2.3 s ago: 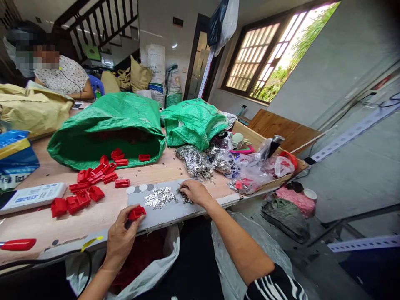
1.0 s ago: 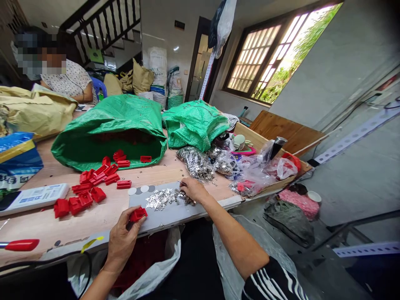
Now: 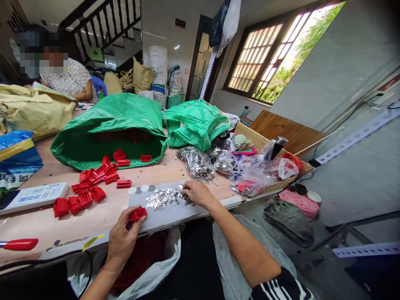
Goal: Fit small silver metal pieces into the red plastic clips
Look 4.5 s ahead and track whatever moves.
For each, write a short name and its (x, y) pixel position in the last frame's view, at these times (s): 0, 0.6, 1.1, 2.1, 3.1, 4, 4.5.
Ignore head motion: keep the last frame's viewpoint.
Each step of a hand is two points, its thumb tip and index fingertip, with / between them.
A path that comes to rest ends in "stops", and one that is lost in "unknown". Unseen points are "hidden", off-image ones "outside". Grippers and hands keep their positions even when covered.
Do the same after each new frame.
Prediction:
small bunch of silver metal pieces: (184, 189) (184, 187) (183, 187) (178, 191) (183, 194) (178, 188) (178, 197)
right hand: (184, 190)/(183, 190) (185, 187)/(184, 189) (184, 187)/(183, 188) (180, 192)/(177, 191) (184, 196)/(184, 197) (179, 190)/(178, 190) (179, 201)/(178, 200)

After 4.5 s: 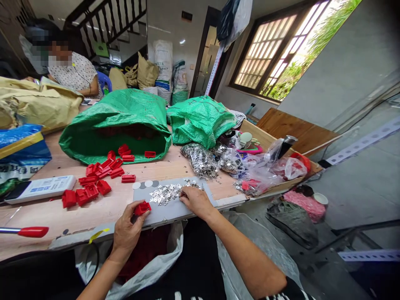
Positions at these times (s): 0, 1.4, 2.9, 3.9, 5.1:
small bunch of silver metal pieces: (181, 194) (195, 196) (195, 196) (198, 189) (193, 186)
right hand: (182, 198)/(182, 197) (196, 201)/(193, 196) (196, 200)/(192, 197) (199, 192)/(195, 190) (192, 189)/(192, 189)

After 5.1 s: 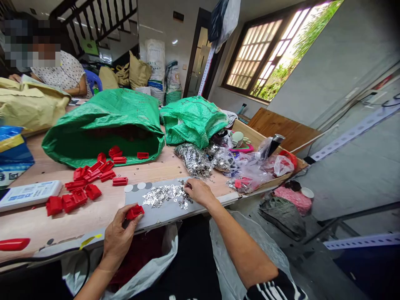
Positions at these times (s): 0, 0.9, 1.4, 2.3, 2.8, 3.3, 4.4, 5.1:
small bunch of silver metal pieces: (186, 186) (183, 190) (192, 183) (194, 194) (195, 191) (197, 194) (201, 194) (201, 197)
right hand: (186, 189)/(186, 189) (184, 192)/(181, 189) (194, 185)/(191, 185) (194, 198)/(191, 194) (195, 195)/(193, 194) (196, 197)/(193, 196) (201, 196)/(200, 196) (201, 199)/(197, 196)

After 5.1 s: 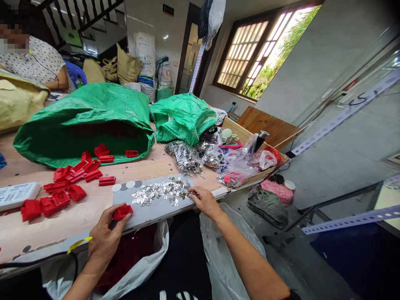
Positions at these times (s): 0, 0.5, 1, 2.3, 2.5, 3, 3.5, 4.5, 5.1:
small bunch of silver metal pieces: (192, 193) (189, 187) (194, 181) (194, 180) (192, 184) (185, 183) (184, 180) (185, 182) (187, 176)
right hand: (191, 195)/(188, 192) (187, 189)/(187, 189) (193, 184)/(191, 184) (193, 184)/(191, 182) (191, 187)/(189, 187) (186, 187)/(183, 185) (184, 182)/(183, 183) (186, 185)/(183, 184) (188, 178)/(185, 178)

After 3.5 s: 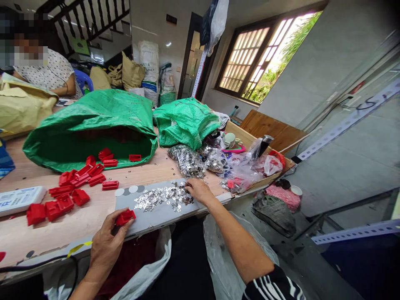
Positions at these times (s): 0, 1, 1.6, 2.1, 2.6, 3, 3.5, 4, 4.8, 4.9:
small bunch of silver metal pieces: (187, 185) (188, 187) (190, 181) (190, 184) (186, 184) (185, 184) (184, 184) (175, 181) (173, 182) (174, 185)
right hand: (187, 187)/(186, 188) (189, 191)/(185, 189) (191, 183)/(188, 183) (190, 187)/(188, 187) (186, 187)/(184, 185) (185, 186)/(184, 187) (183, 184)/(183, 184) (175, 182)/(175, 182) stops

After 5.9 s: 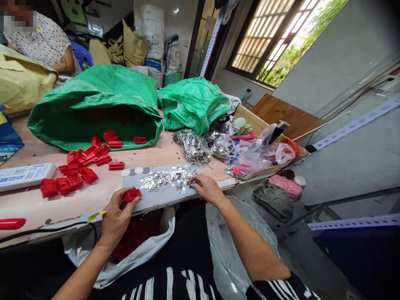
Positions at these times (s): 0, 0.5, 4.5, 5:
small bunch of silver metal pieces: (193, 181) (192, 181) (205, 179) (205, 180)
right hand: (192, 185)/(190, 183) (191, 185)/(190, 184) (202, 181)/(199, 178) (203, 183)/(201, 182)

